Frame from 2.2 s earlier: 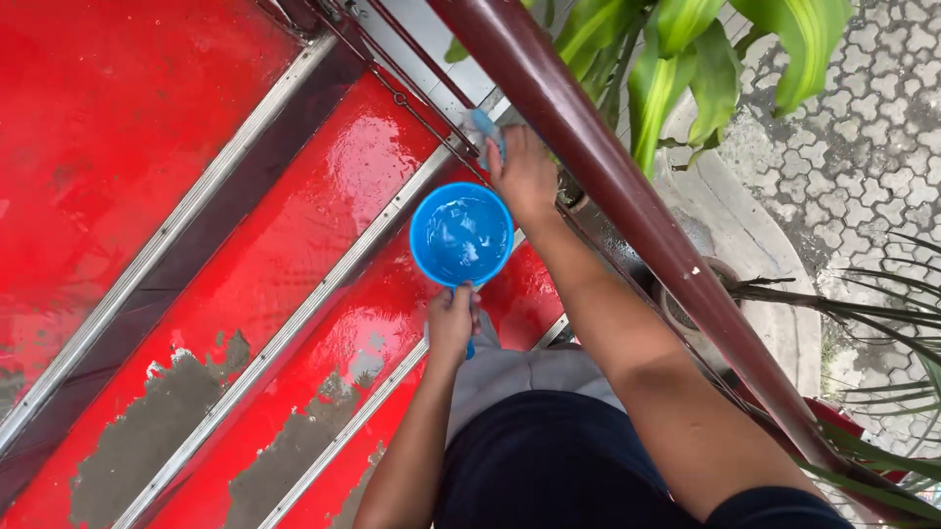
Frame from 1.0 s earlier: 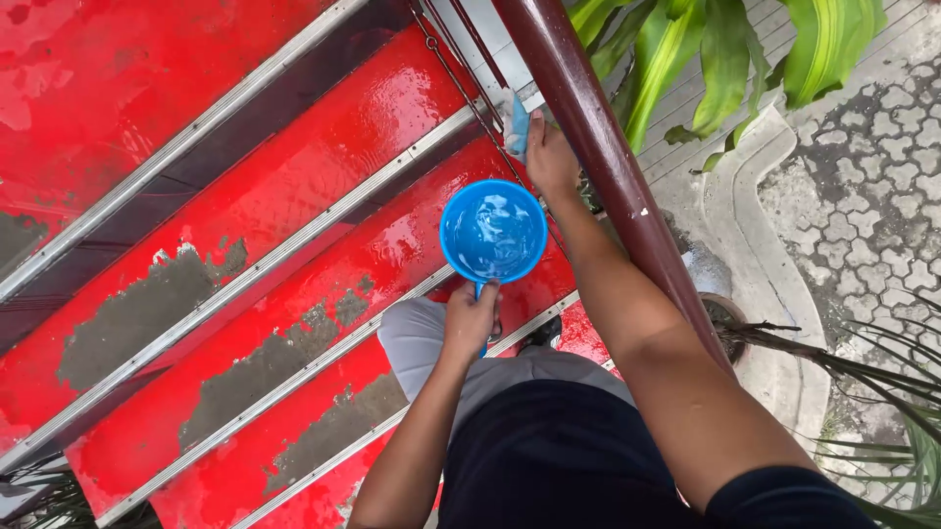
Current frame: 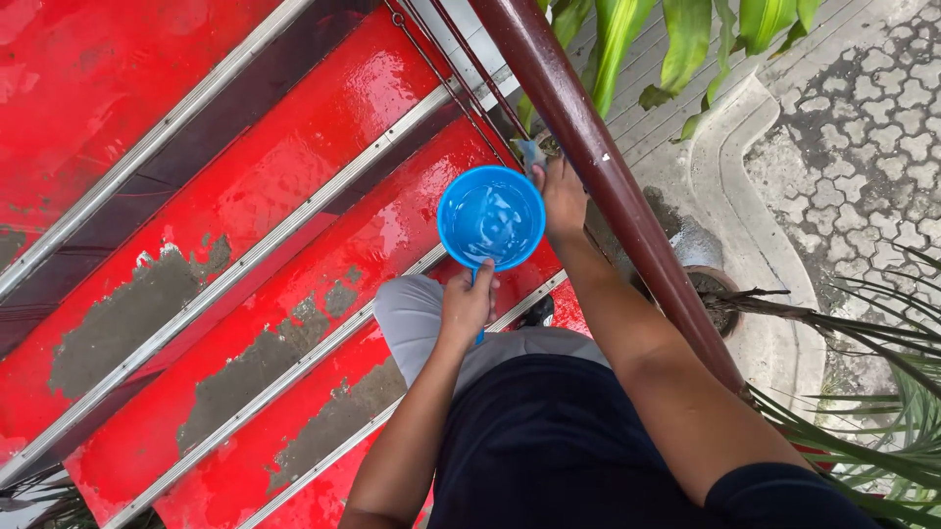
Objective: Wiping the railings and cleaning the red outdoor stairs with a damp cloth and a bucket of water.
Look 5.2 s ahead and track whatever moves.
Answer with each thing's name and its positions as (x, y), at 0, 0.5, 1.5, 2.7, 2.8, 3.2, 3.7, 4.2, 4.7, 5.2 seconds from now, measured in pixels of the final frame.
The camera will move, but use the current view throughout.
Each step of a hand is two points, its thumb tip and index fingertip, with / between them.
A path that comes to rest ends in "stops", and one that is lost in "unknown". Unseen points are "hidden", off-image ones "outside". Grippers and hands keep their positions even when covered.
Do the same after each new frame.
blue plastic water dipper: (491, 220) (507, 239) (541, 215) (541, 252) (540, 258) (538, 282) (533, 315) (557, 317) (578, 322) (595, 335)
light blue cleaning cloth: (531, 157) (545, 185) hidden hidden hidden (616, 282) (534, 335) (600, 322) (638, 287) (657, 279)
left hand: (489, 260)/(495, 285) (500, 273)/(503, 298) (526, 255)/(525, 280) (525, 284)/(520, 309) (521, 289)/(515, 315) (514, 319)/(505, 343) (508, 355)/(495, 372) (535, 344)/(525, 359) (565, 350)/(559, 363) (584, 366)/(579, 375)
right hand: (535, 166)/(552, 160) (561, 174)/(560, 159) (566, 210)/(575, 199) (593, 262)/(598, 256) (594, 272)/(603, 264) (622, 305)/(643, 282) (516, 351)/(540, 322) (606, 330)/(612, 314) (662, 261)/(654, 275) (663, 263)/(669, 263)

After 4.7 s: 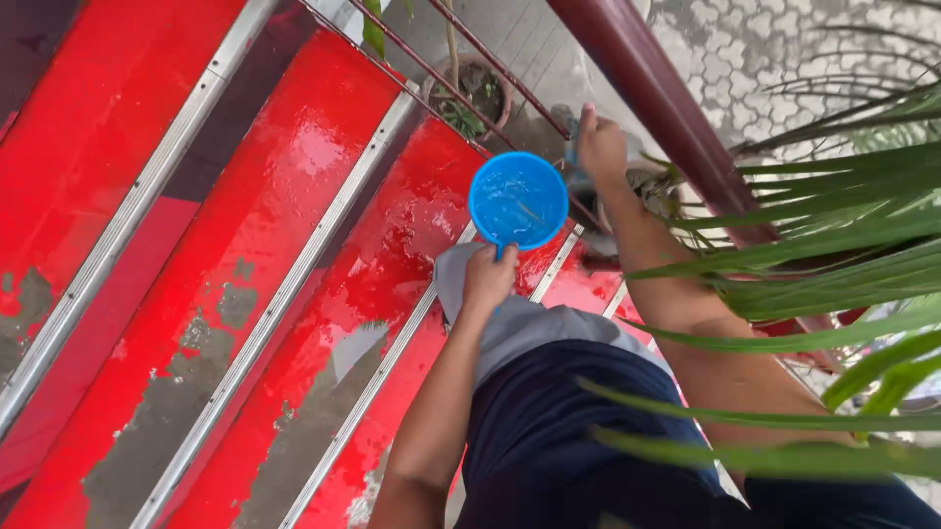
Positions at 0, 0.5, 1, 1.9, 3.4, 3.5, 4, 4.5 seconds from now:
blue plastic water dipper: (518, 203) (542, 208) (539, 224) (556, 238) (726, 445) (744, 472) (822, 504) (837, 448)
light blue cleaning cloth: (573, 150) (591, 147) hidden hidden (789, 524) outside (848, 524) (810, 419)
left hand: (514, 242)/(514, 262) (542, 250)/(541, 267) (531, 258)/(531, 274) (542, 270)/(540, 288) (678, 455)/(670, 439) (699, 480)/(688, 467) (770, 490)/(754, 482) (778, 443)/(763, 439)
right hand: (588, 103)/(586, 131) (592, 124)/(598, 125) (618, 169)/(623, 171) (619, 226)/(621, 229) (768, 523)/(791, 507) (790, 528)/(823, 516) (838, 528)/(856, 523) (788, 425)/(811, 409)

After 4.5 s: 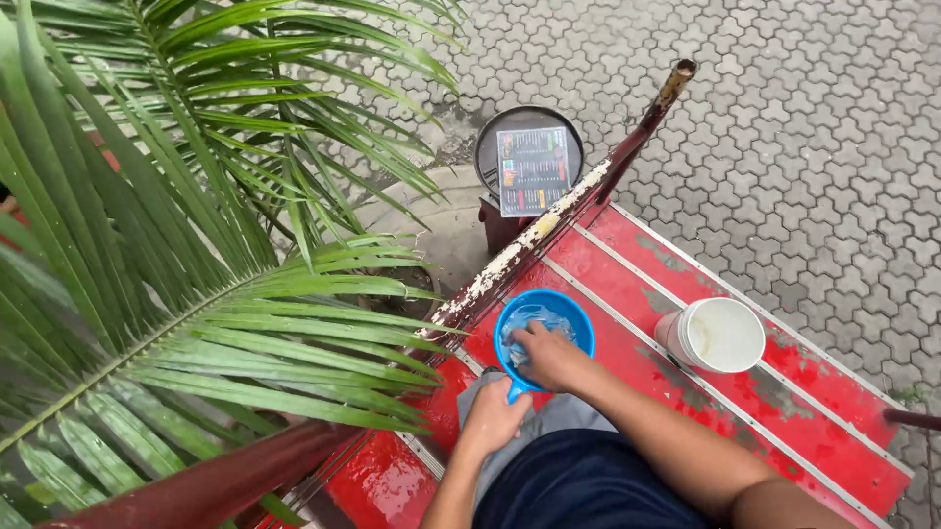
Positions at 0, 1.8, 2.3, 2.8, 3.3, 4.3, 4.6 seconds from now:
blue plastic water dipper: (544, 335) (435, 431) (453, 415) (447, 426) (440, 439) (408, 447) (417, 439)
light blue cleaning cloth: (522, 341) (349, 425) (354, 412) (381, 411) (358, 433) (432, 383) (424, 382)
left hand: (529, 397)/(526, 406) (445, 476)/(450, 476) (455, 454)/(458, 458) (455, 464)/(459, 467) (449, 478)/(454, 481) (423, 484)/(429, 490) (430, 476)/(436, 481)
right hand: (523, 367)/(514, 334) (365, 415)/(352, 425) (376, 410)/(362, 427) (396, 419)/(380, 425) (370, 439)/(358, 444) (442, 393)/(433, 390) (425, 371)/(426, 366)

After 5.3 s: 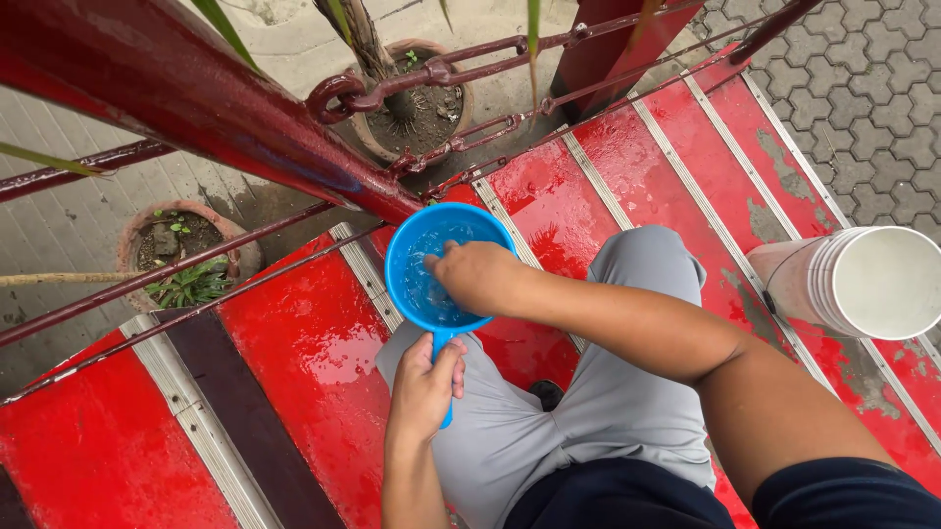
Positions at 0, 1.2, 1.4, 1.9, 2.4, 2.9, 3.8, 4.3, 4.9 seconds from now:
blue plastic water dipper: (445, 269) (479, 238) (492, 233) (493, 218) (515, 198) (538, 178) (548, 174) (575, 152) (877, 135)
light blue cleaning cloth: (437, 273) (430, 93) (418, 79) (453, 61) (502, 42) (523, 63) (555, 24) (618, 23) outside
left hand: (458, 340)/(463, 352) (482, 303)/(489, 319) (492, 299)/(500, 313) (494, 286)/(498, 301) (510, 267)/(514, 278) (528, 241)/(532, 256) (538, 237)/(541, 255) (565, 219)/(567, 236) (872, 238)/(824, 267)
right hand: (457, 287)/(434, 257) (415, 97)/(391, 56) (396, 33)/(410, 38) (454, 34)/(459, 44) (511, 11)/(515, 40) (531, 19)/(539, 40) outside/(578, 2) (638, 2)/(643, 10) outside

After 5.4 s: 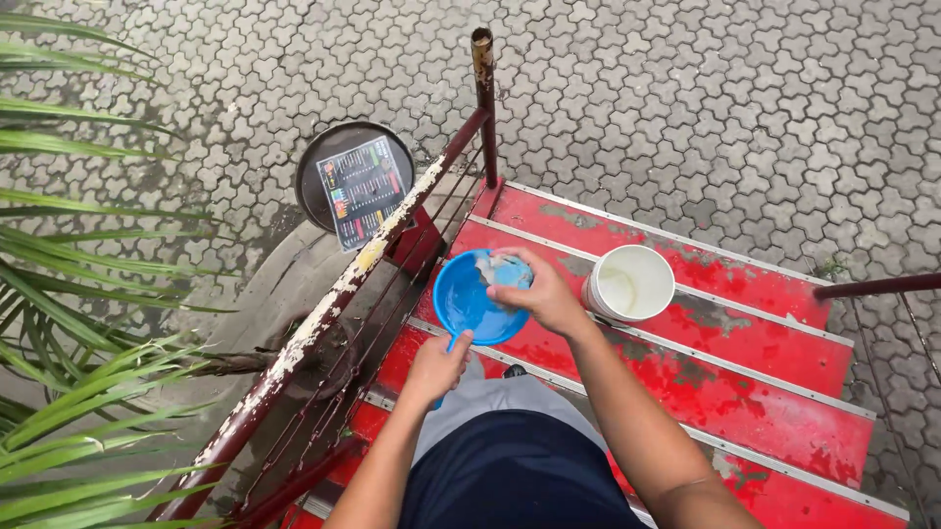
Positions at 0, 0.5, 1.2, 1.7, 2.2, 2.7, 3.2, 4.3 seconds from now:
blue plastic water dipper: (479, 298) (497, 236) (459, 164) (460, 180) (479, 194) (474, 216) (453, 272) (373, 353)
light blue cleaning cloth: (506, 273) (498, 243) (448, 172) (458, 191) (475, 193) (476, 184) (448, 232) (366, 320)
left hand: (469, 333)/(465, 360) (486, 271)/(480, 293) (463, 198)/(461, 219) (477, 209)/(480, 227) (497, 221)/(504, 240) (493, 233)/(507, 253) (478, 282)/(496, 295) (392, 367)/(410, 380)
right hand: (494, 286)/(492, 255) (496, 262)/(501, 228) (453, 186)/(439, 167) (473, 205)/(452, 191) (485, 203)/(463, 191) (489, 195)/(465, 181) (465, 245)/(443, 237) (355, 317)/(354, 317)

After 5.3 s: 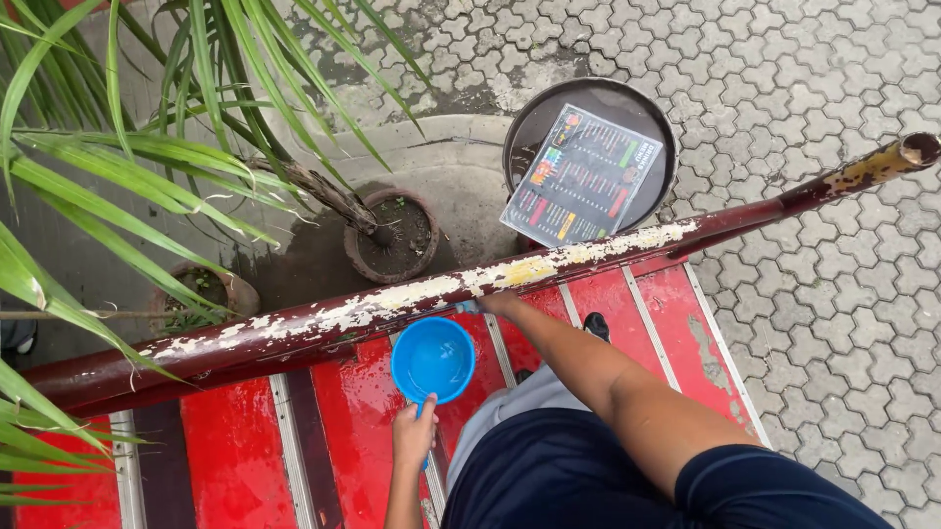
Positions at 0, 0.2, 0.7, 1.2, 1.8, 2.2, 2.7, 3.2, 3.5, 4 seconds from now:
blue plastic water dipper: (434, 361) (434, 360) (449, 366) (456, 359) (464, 343) (481, 337) (514, 327) (544, 320) (555, 316) (571, 316)
light blue cleaning cloth: (468, 306) (473, 303) (486, 297) (520, 294) hidden hidden hidden hidden (594, 274) (599, 271)
left hand: (433, 394)/(434, 420) (435, 396)/(434, 423) (443, 400)/(441, 426) (451, 392)/(449, 418) (462, 376)/(461, 402) (488, 370)/(490, 394) (525, 355)/(531, 379) (552, 349)/(559, 371) (561, 343)/(569, 367) (577, 345)/(583, 369)
right hand: (468, 295)/(468, 289) (473, 294)/(476, 284) (484, 288)/(494, 273) (515, 276)/(515, 273) (496, 291)/(490, 278) (504, 289)/(498, 274) (551, 279)/(546, 272) (597, 272)/(590, 261) (606, 276)/(604, 273) (607, 279)/(604, 275)

